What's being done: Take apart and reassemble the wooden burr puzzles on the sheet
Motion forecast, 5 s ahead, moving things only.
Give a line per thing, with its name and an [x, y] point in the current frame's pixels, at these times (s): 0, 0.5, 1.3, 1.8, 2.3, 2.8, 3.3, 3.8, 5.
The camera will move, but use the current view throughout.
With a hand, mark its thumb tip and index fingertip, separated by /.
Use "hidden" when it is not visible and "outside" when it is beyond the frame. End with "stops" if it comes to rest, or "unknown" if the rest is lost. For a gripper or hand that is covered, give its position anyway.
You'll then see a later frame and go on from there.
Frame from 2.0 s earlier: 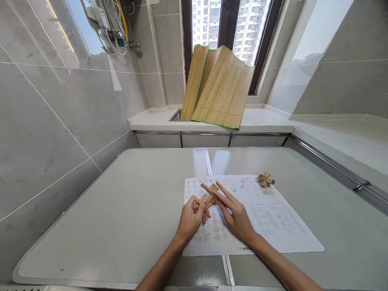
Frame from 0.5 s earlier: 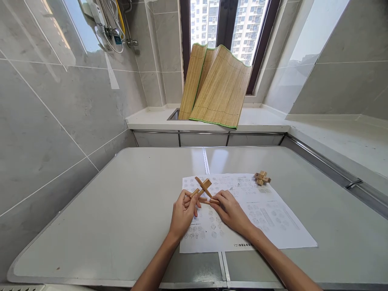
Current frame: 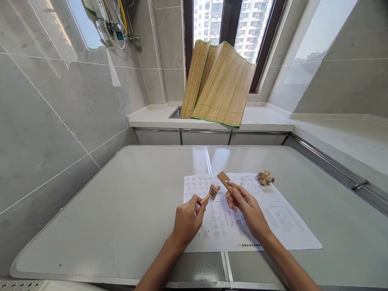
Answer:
brown wooden puzzle slat with slot: [226, 182] [215, 190] [212, 192] [214, 193] [213, 194] [213, 197] [240, 174] [247, 169] [247, 169]
left hand: [206, 203]/[204, 208] [207, 206]/[204, 211] [206, 206]/[204, 212] [206, 207]/[205, 212] [206, 207]/[205, 213] [207, 207]/[205, 210] [203, 204]/[204, 200] [202, 205]/[204, 205] [202, 205]/[204, 205]
right hand: [235, 188]/[227, 184] [225, 195]/[219, 188] [221, 197]/[222, 192] [221, 200]/[219, 208] [218, 202]/[218, 214] [218, 204]/[217, 219] [241, 178]/[243, 178] [247, 170]/[253, 170] [222, 187]/[223, 191]

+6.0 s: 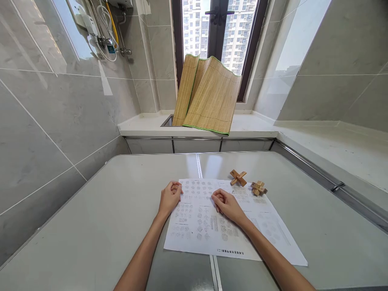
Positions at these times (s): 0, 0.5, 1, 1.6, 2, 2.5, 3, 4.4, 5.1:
pale notched wooden puzzle block: [258, 188] [258, 188] [253, 186] [254, 185] [247, 178] [207, 198] [206, 203] [204, 208] [204, 204]
left hand: [182, 184]/[181, 187] [181, 189]/[181, 190] [181, 189]/[181, 190] [182, 189]/[182, 190] [188, 190]/[189, 192] [214, 211]/[209, 191] [210, 212]/[212, 200] [210, 221]/[206, 203] [212, 219]/[207, 200]
right hand: [212, 195]/[213, 200] [213, 196]/[214, 200] [252, 181]/[251, 184] [257, 184]/[263, 188] [253, 178]/[256, 179] [216, 195]/[216, 197] [211, 209]/[208, 215] [211, 209]/[207, 206] [212, 208]/[209, 206]

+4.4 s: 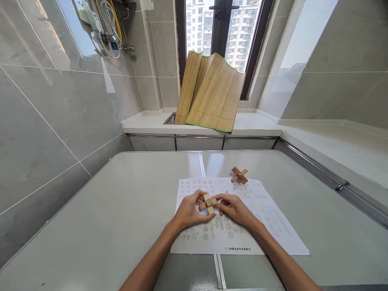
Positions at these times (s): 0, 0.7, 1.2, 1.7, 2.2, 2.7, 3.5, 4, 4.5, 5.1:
pale notched wooden puzzle block: [209, 204] [208, 200] [208, 201] [214, 188] [213, 189] [211, 189] [201, 184] [190, 187] stops
pale notched wooden puzzle block: hidden hidden [206, 209] [200, 197] [186, 186] stops
pale notched wooden puzzle block: hidden hidden [202, 206] [208, 192] [207, 192] [204, 192] [183, 189] [182, 190] hidden hidden
left hand: [214, 216]/[209, 199] [215, 215]/[210, 196] [216, 217]/[212, 198] [207, 205]/[201, 191] [193, 192]/[183, 179] [205, 197]/[204, 197] [185, 192]/[182, 199] [190, 193]/[182, 193] [191, 190]/[187, 184] [192, 192]/[196, 190]
right hand: [214, 205]/[210, 202] [215, 204]/[212, 202] [215, 204]/[212, 202] [218, 194]/[215, 190] [217, 193]/[215, 189] [215, 196]/[212, 191] [206, 187]/[207, 188] [196, 186]/[196, 189] [237, 173]/[235, 175] [236, 179]/[237, 175]

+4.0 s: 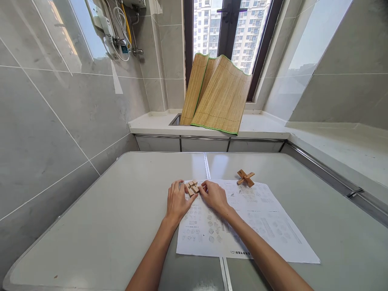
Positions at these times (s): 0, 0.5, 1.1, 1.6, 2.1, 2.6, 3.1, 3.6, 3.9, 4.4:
brown wooden puzzle slat with slot: [246, 178] [242, 176] [245, 176] [229, 186] [216, 197] stops
brown notched wooden puzzle slat: hidden hidden hidden [223, 185] [210, 200] stops
brown notched wooden puzzle slat: hidden hidden hidden [229, 191] [217, 204] [219, 204] [213, 200] [218, 204] stops
left hand: [195, 194]/[188, 193] [196, 190]/[192, 185] [198, 193]/[202, 191] [209, 199]/[208, 191] [222, 211]/[211, 184] [224, 214]/[213, 186] [220, 209]/[210, 183] [224, 217]/[216, 188] [223, 214]/[215, 185] [221, 212]/[213, 186]
right hand: [201, 187]/[201, 190] [243, 175]/[241, 177] [242, 181]/[243, 177] [239, 183]/[233, 183] [224, 197]/[220, 200] [224, 198]/[224, 203] [226, 192]/[219, 199] [223, 194]/[226, 206] [224, 192]/[227, 204] [226, 193]/[221, 196]

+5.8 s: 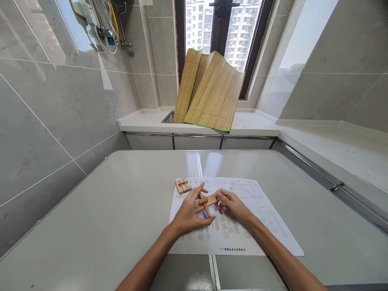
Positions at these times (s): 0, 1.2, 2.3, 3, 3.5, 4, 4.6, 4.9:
brown wooden puzzle slat with slot: [205, 203] [206, 193] [206, 196] [209, 193] [207, 195] [209, 193] [213, 188] [212, 189]
brown notched wooden puzzle slat: [209, 201] [204, 196] [202, 200] [204, 197] [200, 199] [204, 192] [207, 188] [207, 188]
brown notched wooden puzzle slat: [206, 209] [206, 201] [204, 201] [206, 197] [204, 194] [180, 183] [194, 206] [193, 207]
left hand: [213, 219]/[206, 183] [210, 209]/[201, 182] [212, 215]/[204, 186] [213, 211]/[203, 184] [211, 209]/[203, 183] [187, 188]/[179, 176] [195, 218]/[197, 195] [197, 218]/[199, 198]
right hand: [217, 194]/[215, 202] [216, 196]/[215, 197] [214, 199]/[212, 199] [215, 196]/[215, 198] [213, 200]/[212, 202] [216, 194]/[216, 196] [220, 191]/[219, 192] [219, 191]/[218, 192]

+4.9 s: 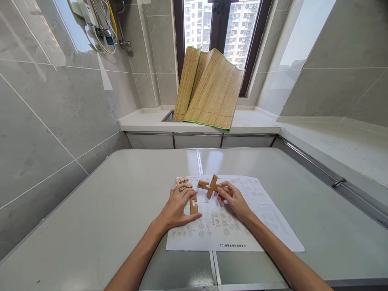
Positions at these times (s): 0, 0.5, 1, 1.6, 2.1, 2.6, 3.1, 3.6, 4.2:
brown wooden puzzle slat with slot: [212, 187] [211, 189] [206, 201] [216, 203] [217, 203] [231, 186] [212, 199] [199, 215] [195, 210]
brown notched wooden puzzle slat: [207, 186] [205, 188] [204, 201] [206, 201] [206, 200] [201, 195] [198, 203] [194, 203] [189, 203]
brown notched wooden puzzle slat: [193, 205] [188, 196] stops
left hand: [197, 215]/[199, 195] [187, 201]/[194, 187] [198, 198]/[199, 202] [199, 198]/[200, 204] [198, 197]/[200, 202] [194, 193]/[192, 200] [191, 209]/[188, 213] [187, 205]/[183, 207] [180, 191]/[177, 197]
right hand: [219, 189]/[218, 190] [218, 190]/[217, 191] [216, 207]/[206, 195] [217, 206]/[213, 198] [217, 202]/[213, 196] [231, 184]/[226, 180] [213, 196]/[208, 194] [201, 210]/[199, 210] [198, 212]/[195, 199]

